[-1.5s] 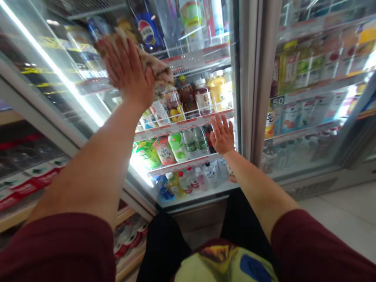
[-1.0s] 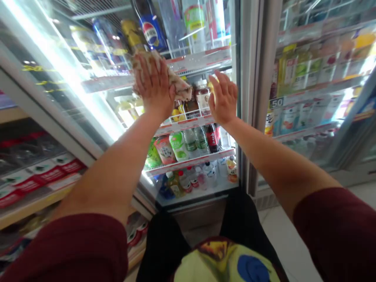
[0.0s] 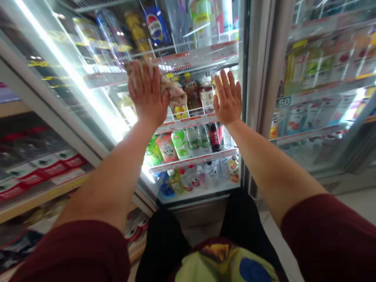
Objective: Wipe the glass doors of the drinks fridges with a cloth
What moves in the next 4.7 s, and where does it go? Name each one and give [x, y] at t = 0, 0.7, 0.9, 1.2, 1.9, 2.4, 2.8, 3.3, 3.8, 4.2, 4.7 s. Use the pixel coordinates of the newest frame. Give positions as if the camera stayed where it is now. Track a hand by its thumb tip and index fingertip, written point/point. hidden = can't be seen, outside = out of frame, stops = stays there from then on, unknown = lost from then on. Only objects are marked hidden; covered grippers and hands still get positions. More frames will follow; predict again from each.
beige patterned cloth: [154, 83] [147, 127] [125, 120] [115, 125] [132, 155] [151, 154] [163, 145] [177, 137] [173, 106] [170, 104] [140, 89]
left hand: [173, 97]/[159, 72] [159, 132]/[155, 114] [142, 126]/[127, 109] [130, 130]/[115, 114] [142, 157]/[128, 148] [161, 156]/[147, 146] [175, 149]/[163, 137] [187, 142]/[179, 126] unknown
right hand: [216, 96]/[213, 78] [218, 98]/[215, 79] [218, 98]/[215, 79] [218, 98]/[216, 79] [217, 98]/[217, 79] [218, 98]/[215, 79] [218, 97]/[214, 78] [217, 97]/[213, 79] [178, 128]/[161, 115] [178, 124]/[166, 116] [149, 109]/[136, 99]

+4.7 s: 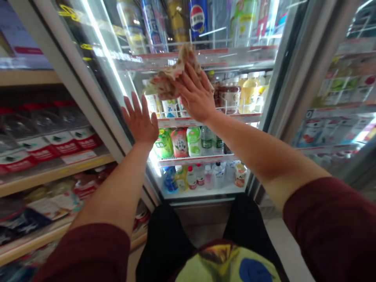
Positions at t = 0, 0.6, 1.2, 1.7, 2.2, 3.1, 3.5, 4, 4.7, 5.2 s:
beige patterned cloth: [176, 77] [149, 90] [164, 81] [169, 90] [173, 95] [182, 88] [191, 89] [210, 79] [217, 100] [229, 95]
right hand: [180, 99]/[169, 86] [156, 95]/[144, 87] [165, 98]/[161, 93] [174, 90]/[157, 83] [175, 107]/[161, 97] [186, 101]/[170, 88] [196, 102]/[180, 90] [210, 96]/[197, 81] [219, 110]/[205, 99] [226, 109]/[216, 95]

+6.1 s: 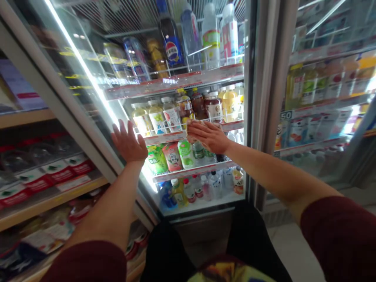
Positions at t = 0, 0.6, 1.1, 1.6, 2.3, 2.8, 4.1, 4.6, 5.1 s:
beige patterned cloth: [197, 132] [180, 136] [169, 139] [163, 140] [174, 132] [182, 121] [188, 143] [192, 128] [187, 128]
right hand: [200, 142]/[187, 135] [184, 144]/[169, 137] [175, 146]/[161, 141] [169, 147]/[154, 143] [179, 140]/[164, 134] [187, 131]/[171, 123] [192, 148]/[178, 146] [195, 136]/[181, 131] [192, 135]/[178, 128]

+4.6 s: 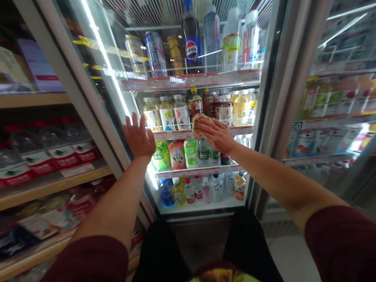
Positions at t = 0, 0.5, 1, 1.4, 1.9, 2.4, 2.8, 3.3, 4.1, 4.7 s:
beige patterned cloth: [203, 127] [198, 127] [195, 104] [187, 114] [182, 115] [184, 118] [194, 117] [194, 123] [188, 108] [185, 109]
right hand: [205, 135]/[193, 129] [202, 134]/[189, 126] [194, 118]/[182, 106] [191, 124]/[178, 116] [184, 127]/[170, 118] [186, 128]/[173, 121] [194, 129]/[182, 121] [196, 131]/[185, 124] [192, 119]/[178, 112] [188, 119]/[174, 112]

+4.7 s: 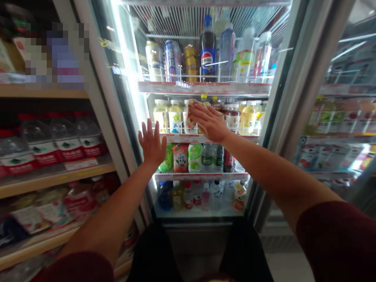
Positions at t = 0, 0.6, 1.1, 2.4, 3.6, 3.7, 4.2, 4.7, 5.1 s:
beige patterned cloth: [197, 114] [196, 122] [203, 122] [233, 125] [214, 97] [205, 90] [203, 102] [192, 97] [187, 95]
left hand: [166, 136]/[157, 123] [181, 161]/[185, 152] [212, 149]/[206, 131] [225, 141]/[236, 132] [210, 119]/[219, 107] [206, 116]/[211, 100] [201, 125]/[210, 111] [194, 121]/[199, 102] [191, 120]/[197, 102]
right hand: [198, 124]/[186, 116] [197, 134]/[189, 120] [211, 128]/[201, 119] [255, 115]/[262, 100] [257, 119]/[261, 103] stops

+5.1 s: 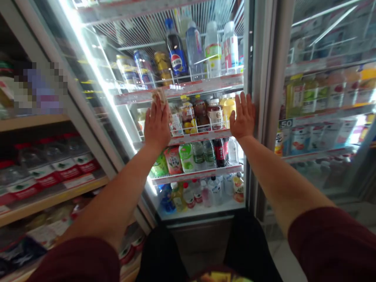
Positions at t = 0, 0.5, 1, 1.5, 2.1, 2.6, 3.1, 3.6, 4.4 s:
beige patterned cloth: [159, 100] [166, 110] [165, 113] [160, 112] [171, 123] [159, 122] [150, 117] stops
left hand: [169, 123]/[171, 105] [170, 130]/[174, 114] [169, 132]/[173, 116] [163, 131]/[168, 115] [169, 141]/[178, 129] [157, 137]/[165, 129] [157, 132]/[159, 122] stops

